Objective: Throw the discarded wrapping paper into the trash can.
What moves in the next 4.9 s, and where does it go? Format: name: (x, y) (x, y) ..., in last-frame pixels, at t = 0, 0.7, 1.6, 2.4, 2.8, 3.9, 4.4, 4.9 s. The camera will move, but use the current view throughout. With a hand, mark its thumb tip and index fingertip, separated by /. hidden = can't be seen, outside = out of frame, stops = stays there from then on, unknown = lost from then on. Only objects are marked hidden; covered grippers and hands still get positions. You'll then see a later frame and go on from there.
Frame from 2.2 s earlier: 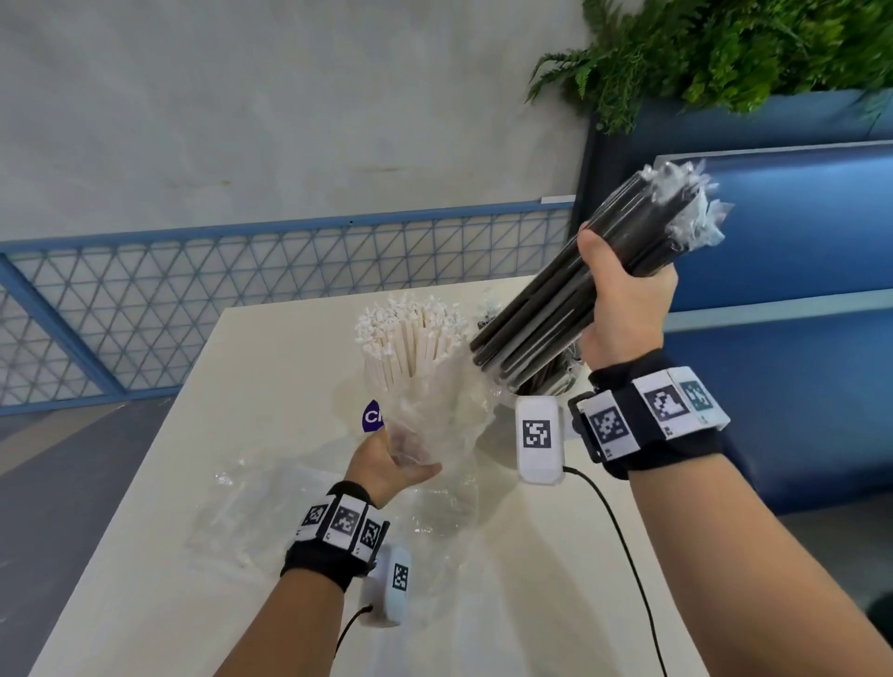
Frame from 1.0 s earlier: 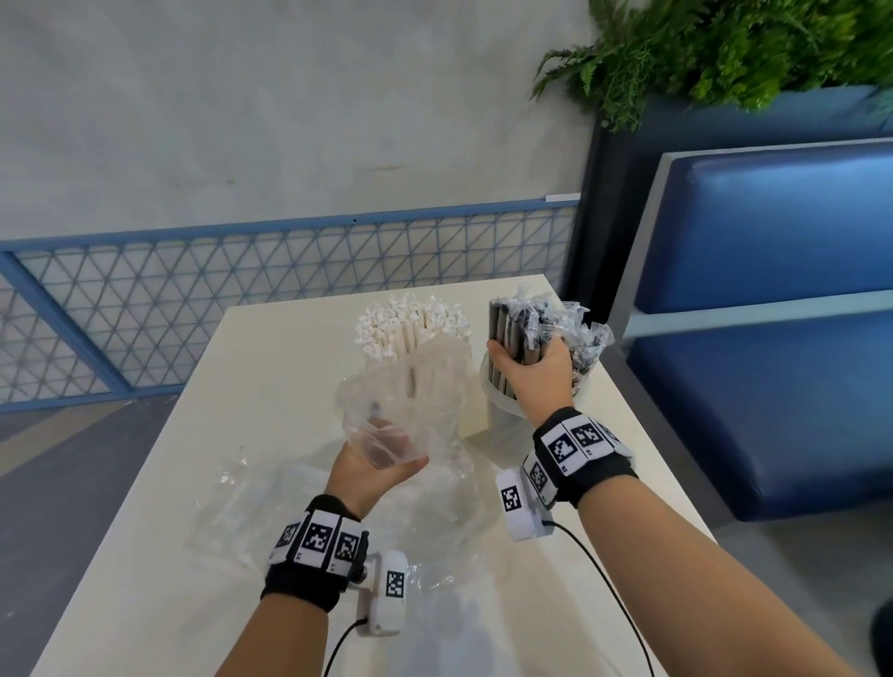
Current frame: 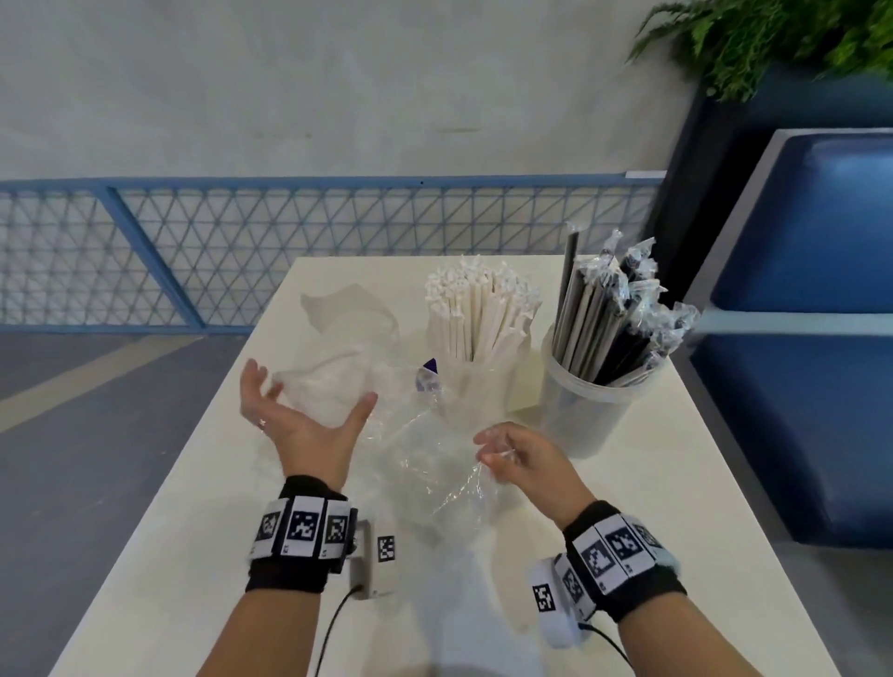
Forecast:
clear plastic bag: (405, 440) (335, 424) (336, 411) (343, 466) (417, 400) stops
left hand: (370, 391)/(263, 357) (221, 377)/(243, 395) (293, 367)/(295, 385) (402, 464)/(406, 420) (384, 541)/(390, 453) (529, 407)/(517, 321) (637, 386)/(558, 270) (616, 379)/(574, 293)
right hand: (479, 455)/(473, 444) (532, 437)/(517, 436) (521, 415)/(507, 416) (398, 531)/(402, 469) (406, 560)/(409, 480) (549, 386)/(601, 360) (604, 355)/(684, 286) (602, 341)/(637, 297)

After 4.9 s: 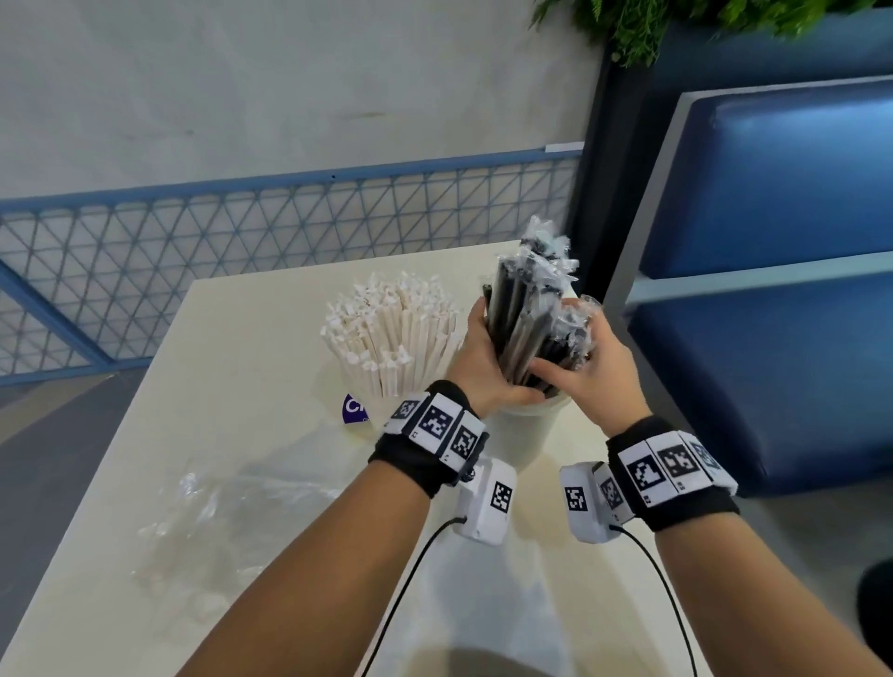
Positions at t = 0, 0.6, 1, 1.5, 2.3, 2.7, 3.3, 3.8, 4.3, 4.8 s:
bundle of wrapped black straws: (530, 314) (522, 280) (535, 332) (534, 338) (536, 348) stops
clear plastic bag: (296, 514) (296, 514) (296, 514) (296, 514) (296, 514) (296, 514) (296, 514) (159, 603) (134, 622) (24, 634)
clear plastic bag: (212, 537) (212, 537) (212, 537) (212, 537) (212, 537) (212, 537) (212, 537) (215, 520) (262, 476) (253, 447)
left hand: (547, 400)/(493, 303) (576, 336)/(499, 255) (548, 384)/(494, 296) (556, 336)/(511, 212) (561, 372)/(519, 272) (562, 382)/(528, 283) (319, 554)/(261, 500) (258, 560)/(139, 546) (234, 524)/(232, 509) (229, 525)/(224, 479)
right hand: (527, 358)/(559, 302) (539, 301)/(573, 251) (514, 368)/(563, 292) (539, 306)/(551, 244) (548, 300)/(544, 270) (553, 320)/(555, 281) (341, 506)/(332, 470) (353, 542)/(351, 509) (332, 512)/(355, 474) (312, 496)/(304, 472)

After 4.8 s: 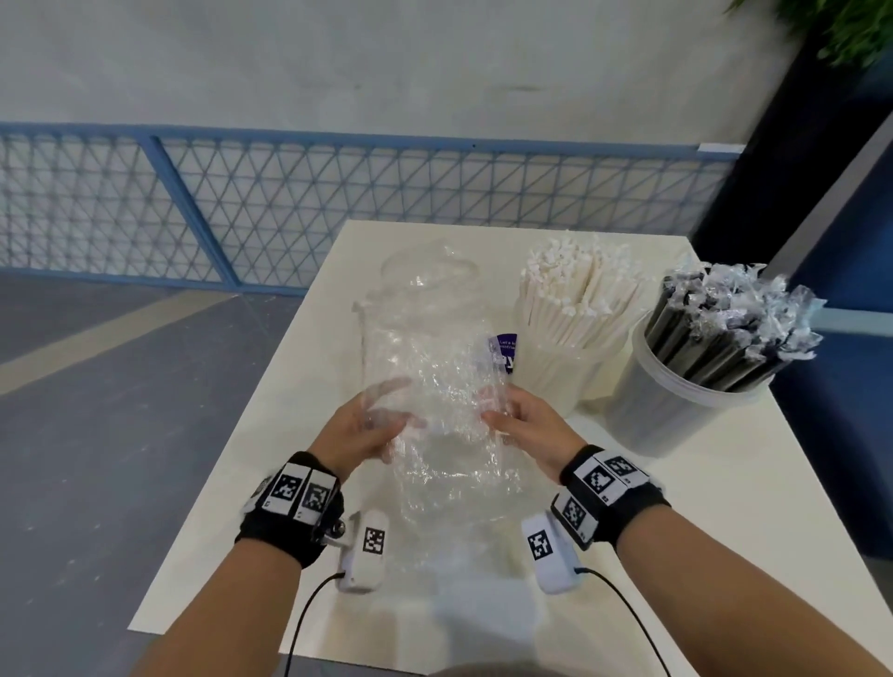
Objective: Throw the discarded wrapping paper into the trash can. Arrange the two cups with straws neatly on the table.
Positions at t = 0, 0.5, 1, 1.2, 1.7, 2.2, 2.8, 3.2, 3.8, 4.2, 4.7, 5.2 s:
clear plastic bag: (440, 412) (430, 448) (527, 506) (669, 550) hidden hidden hidden hidden outside hidden hidden hidden
clear plastic bag: (433, 363) (437, 430) (507, 503) (608, 532) hidden hidden hidden hidden outside hidden hidden hidden
left hand: (409, 421)/(409, 383) (400, 432)/(405, 426) (479, 441)/(469, 434) (515, 439)/(518, 402) unknown
right hand: (477, 416)/(473, 394) (478, 458)/(487, 435) (538, 479)/(551, 440) (637, 498)/(631, 458) unknown

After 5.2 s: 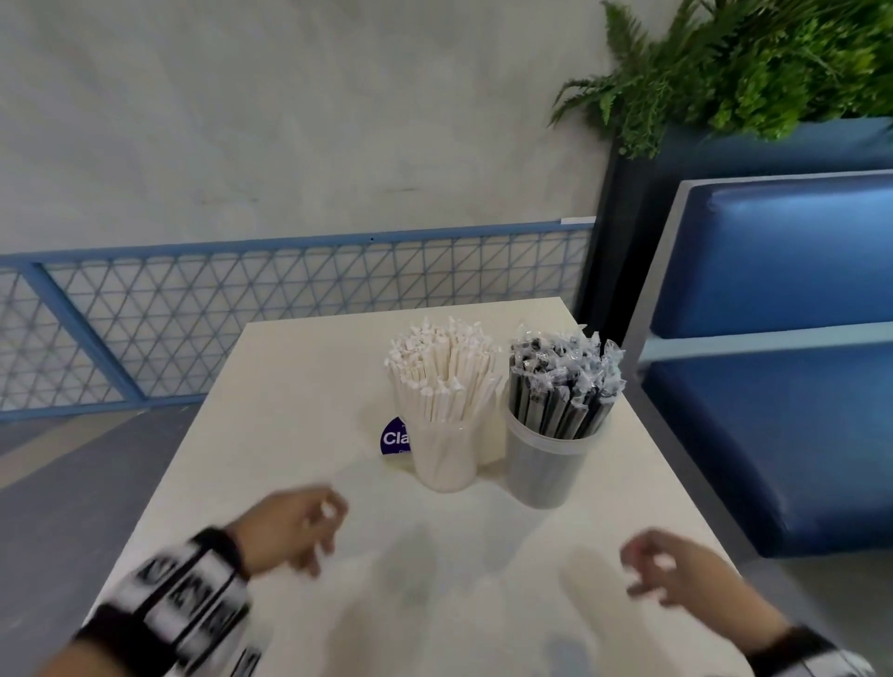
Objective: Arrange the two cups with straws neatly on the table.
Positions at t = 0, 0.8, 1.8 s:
bundle of wrapped black straws: (562, 387) (525, 360) (439, 295)
clear cup of white straws: (444, 413) (423, 408) (353, 341)
clear cup for black straws: (547, 462) (516, 433) (434, 354)

